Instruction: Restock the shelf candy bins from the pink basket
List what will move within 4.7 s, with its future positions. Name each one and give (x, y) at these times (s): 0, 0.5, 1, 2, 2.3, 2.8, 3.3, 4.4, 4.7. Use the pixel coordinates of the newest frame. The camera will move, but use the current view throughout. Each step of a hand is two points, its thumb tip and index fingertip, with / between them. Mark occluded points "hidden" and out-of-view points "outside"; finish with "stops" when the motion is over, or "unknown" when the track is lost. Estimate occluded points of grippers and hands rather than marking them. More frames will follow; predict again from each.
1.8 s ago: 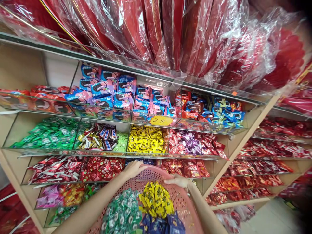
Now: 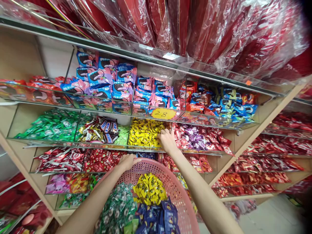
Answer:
yellow wrapped candy: hidden hidden hidden hidden hidden hidden hidden (161, 143) (161, 173)
right hand: (159, 137)/(158, 139) (160, 137)/(159, 139) (165, 136)/(164, 136) (159, 175)/(157, 176) (162, 174)/(160, 173) (160, 151)/(160, 154) (157, 138)/(157, 140) (165, 145)/(165, 145) (164, 169)/(164, 172)

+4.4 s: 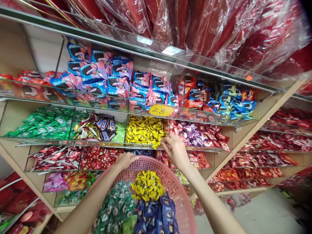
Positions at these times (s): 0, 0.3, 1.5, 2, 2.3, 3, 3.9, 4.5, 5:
pink plastic basket: (140, 205) (139, 205) (140, 202) (138, 203) (139, 202) (139, 194) (139, 194) (140, 204) (139, 204)
yellow wrapped candy: (159, 140) (158, 170) hidden hidden hidden hidden hidden hidden hidden
right hand: (163, 142)/(162, 143) (161, 166)/(161, 169) (163, 169)/(160, 171) (167, 165)/(165, 162) (165, 168)/(165, 164) (160, 141)/(158, 137) (159, 125)/(158, 125) (144, 169)/(143, 171) (142, 173)/(140, 175)

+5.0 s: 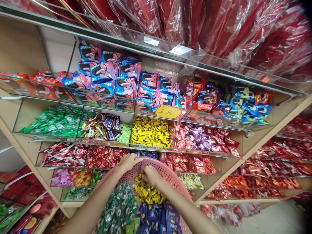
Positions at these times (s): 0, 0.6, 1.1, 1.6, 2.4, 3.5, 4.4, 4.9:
right hand: (146, 174)/(143, 176) (161, 174)/(160, 176) (159, 174)/(157, 176) (157, 172)/(155, 174) (132, 183)/(132, 178) (132, 180)/(133, 178) (142, 165)/(142, 167) (164, 136)/(165, 138)

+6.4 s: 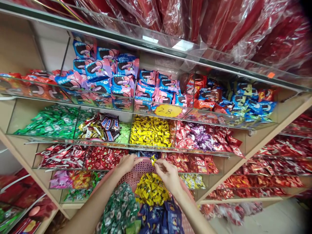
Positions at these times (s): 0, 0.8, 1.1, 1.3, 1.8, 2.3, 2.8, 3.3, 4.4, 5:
pink plastic basket: (144, 206) (144, 207) (144, 204) (145, 203) (143, 199) (143, 198) (143, 201) stops
yellow wrapped candy: (153, 160) (134, 182) hidden hidden hidden hidden hidden hidden hidden hidden
yellow wrapped candy: hidden hidden hidden hidden hidden hidden (147, 154) (138, 174) hidden hidden
right hand: (156, 167)/(155, 165) (137, 181)/(134, 182) (134, 182)/(133, 177) (135, 181)/(134, 177) (157, 145)/(159, 148) (156, 137)/(158, 140) (152, 160)/(152, 159) (142, 174)/(143, 175) (138, 176)/(140, 177) (134, 189)/(139, 185)

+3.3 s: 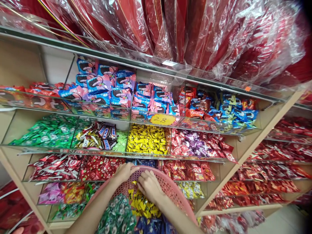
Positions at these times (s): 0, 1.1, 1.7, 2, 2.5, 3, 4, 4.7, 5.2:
pink plastic basket: (140, 213) (141, 215) (141, 215) (140, 215) (140, 214) (141, 215) (141, 215) (140, 217) (141, 219)
yellow wrapped candy: hidden hidden hidden hidden hidden hidden (143, 171) (141, 176) (141, 179)
right hand: (138, 182)/(140, 184) (135, 185)/(137, 187) (130, 199)/(136, 195) (152, 154)/(155, 157) (161, 143)/(160, 144) (161, 140)/(161, 141) (148, 168)/(148, 171) (145, 177)/(146, 171) (143, 183)/(140, 174)

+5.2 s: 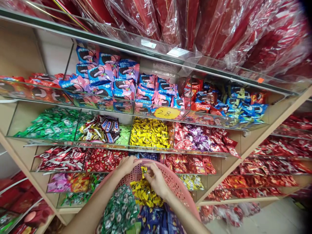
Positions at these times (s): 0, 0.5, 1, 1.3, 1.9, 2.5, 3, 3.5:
pink plastic basket: (144, 208) (144, 207) (145, 205) (144, 205) (143, 203) (143, 202) stops
right hand: (146, 175)/(143, 166) (140, 181)/(136, 181) (137, 180)/(136, 181) (138, 180)/(139, 179) (164, 134)/(164, 136) (164, 132)/(162, 132) (162, 135)/(161, 135) (149, 163)/(150, 161)

